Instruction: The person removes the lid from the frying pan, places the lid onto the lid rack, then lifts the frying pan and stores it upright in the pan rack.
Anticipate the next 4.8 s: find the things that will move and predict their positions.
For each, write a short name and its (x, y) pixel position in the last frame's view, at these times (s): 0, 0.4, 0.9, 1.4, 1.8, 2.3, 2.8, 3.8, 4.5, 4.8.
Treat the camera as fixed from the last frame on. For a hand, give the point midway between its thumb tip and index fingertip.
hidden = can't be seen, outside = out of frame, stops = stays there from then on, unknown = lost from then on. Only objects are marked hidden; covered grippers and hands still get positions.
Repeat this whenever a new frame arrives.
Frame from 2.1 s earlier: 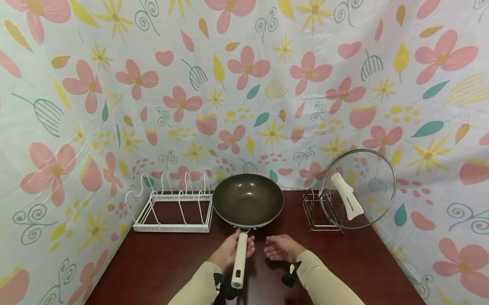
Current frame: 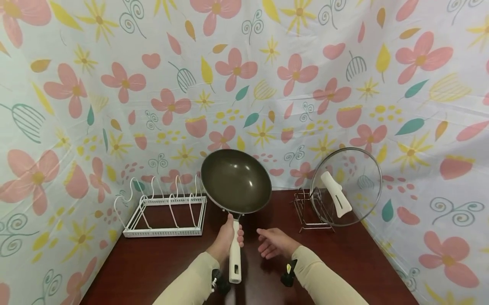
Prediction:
white frying pan with dark interior: (236, 184) (232, 169) (229, 153) (226, 146) (227, 142) (229, 142) (214, 141) (185, 138) (170, 143) (165, 146)
left hand: (243, 220) (242, 211) (241, 205) (239, 202) (239, 200) (240, 201) (227, 200) (200, 198) (186, 202) (182, 204)
right hand: (265, 236) (260, 233) (253, 234) (244, 238) (234, 245) (233, 238) (221, 236) (198, 231) (185, 238) (181, 240)

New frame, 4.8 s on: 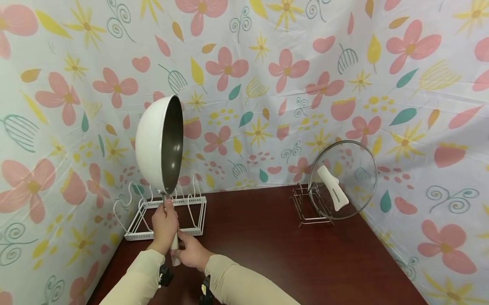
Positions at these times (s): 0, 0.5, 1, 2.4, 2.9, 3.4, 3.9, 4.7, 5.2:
white frying pan with dark interior: (160, 148) (153, 153) (152, 161) (152, 167) (155, 171) (157, 175) (160, 176) (160, 178) (161, 182)
left hand: (180, 205) (173, 208) (171, 213) (169, 218) (171, 220) (174, 224) (174, 225) (174, 227) (175, 229)
right hand: (180, 240) (175, 245) (171, 253) (169, 259) (170, 261) (172, 264) (171, 267) (171, 271) (171, 274)

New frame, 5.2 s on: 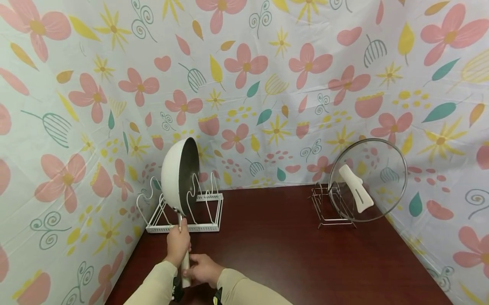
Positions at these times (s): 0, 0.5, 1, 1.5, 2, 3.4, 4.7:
white frying pan with dark interior: (180, 179) (182, 183) (182, 185) (183, 186) (180, 188) stops
left hand: (194, 226) (195, 229) (195, 230) (195, 230) (194, 233) (193, 235) (191, 236)
right hand: (190, 269) (191, 272) (191, 273) (192, 273) (192, 276) (195, 278) (209, 280)

